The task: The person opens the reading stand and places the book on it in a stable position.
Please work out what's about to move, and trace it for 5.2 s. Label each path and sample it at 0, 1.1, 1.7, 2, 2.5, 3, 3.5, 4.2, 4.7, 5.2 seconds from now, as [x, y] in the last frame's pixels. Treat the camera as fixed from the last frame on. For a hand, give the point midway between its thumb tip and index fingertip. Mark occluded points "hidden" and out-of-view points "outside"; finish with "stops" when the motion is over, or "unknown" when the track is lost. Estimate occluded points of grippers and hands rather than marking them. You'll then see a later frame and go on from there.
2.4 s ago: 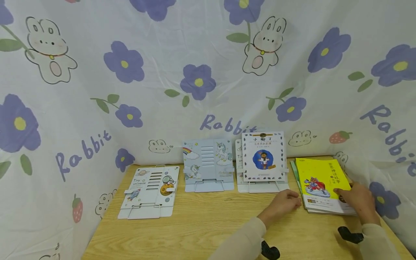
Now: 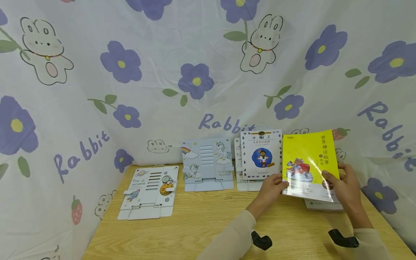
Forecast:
yellow book: [310, 165] [300, 156] [282, 152] [273, 148] [260, 145] [246, 143] [233, 142] [218, 140] [212, 139] [207, 141]
left hand: [280, 177] [269, 169] [253, 165] [244, 159] [234, 155] [221, 152] [208, 152] [194, 150] [189, 150] [185, 150]
right hand: [320, 167] [310, 158] [291, 153] [283, 150] [270, 147] [260, 152] [248, 155] [232, 153] [225, 151] [221, 151]

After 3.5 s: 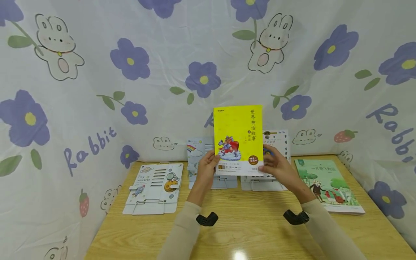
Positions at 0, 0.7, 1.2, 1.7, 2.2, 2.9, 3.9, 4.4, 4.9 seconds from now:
yellow book: [239, 141] [223, 139] [217, 138] [212, 139] [212, 141] [211, 144] [211, 148] [211, 151] [211, 152]
left hand: [213, 150] [199, 149] [194, 148] [190, 148] [189, 148] [189, 151] [188, 152] [188, 156] [187, 157]
right hand: [254, 155] [237, 152] [230, 150] [225, 150] [224, 151] stops

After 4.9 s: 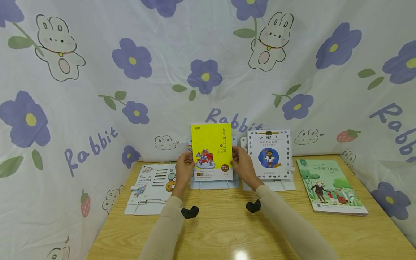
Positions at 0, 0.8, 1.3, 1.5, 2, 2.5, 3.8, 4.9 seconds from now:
left hand: [188, 157] [187, 157] [182, 158] [179, 162] [164, 173] [150, 180] [129, 183] [132, 187]
right hand: [225, 153] [227, 153] [230, 156] [225, 162] [210, 179] [193, 193] [175, 196] [178, 195]

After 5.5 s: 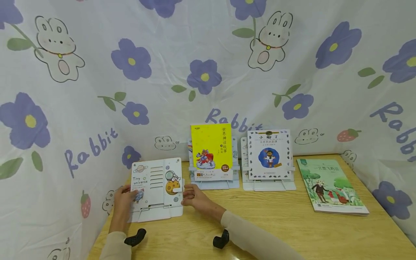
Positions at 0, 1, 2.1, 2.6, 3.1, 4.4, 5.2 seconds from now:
white space-themed reading stand: [156, 188] [153, 188] [151, 191] [146, 192] [142, 196] [148, 199] [145, 198]
left hand: [130, 186] [128, 180] [126, 176] [125, 175] [123, 176] [141, 177] [137, 179]
right hand: [178, 192] [175, 194] [166, 197] [159, 202] [153, 208] [157, 205] [178, 180]

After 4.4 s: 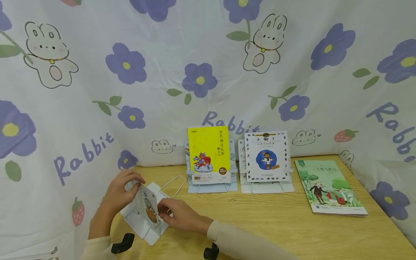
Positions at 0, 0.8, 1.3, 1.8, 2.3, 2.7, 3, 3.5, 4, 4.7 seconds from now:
white space-themed reading stand: [144, 204] [142, 203] [142, 204] [144, 206] [144, 206] [144, 207] [144, 207] [145, 207] [146, 204] [154, 197]
left hand: [137, 182] [134, 184] [134, 184] [135, 184] [134, 185] [134, 185] [136, 184] [139, 183] [141, 180] [152, 172]
right hand: [154, 210] [175, 184] [173, 190] [172, 194] [172, 195] [171, 195] [170, 195] [171, 195] [166, 190] [167, 188]

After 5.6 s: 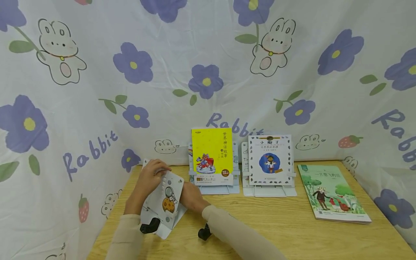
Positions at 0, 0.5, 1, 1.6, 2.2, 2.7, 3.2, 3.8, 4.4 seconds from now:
white space-themed reading stand: [160, 194] [160, 194] [160, 194] [159, 193] [158, 192] [158, 192] [158, 193] [155, 192] [153, 186]
left hand: [163, 169] [164, 169] [164, 168] [144, 167] [136, 179] [138, 186] [135, 190] [130, 192] [126, 191]
right hand: [170, 188] [172, 188] [173, 189] [176, 204] [170, 216] [168, 221] [168, 219] [168, 216] [171, 201]

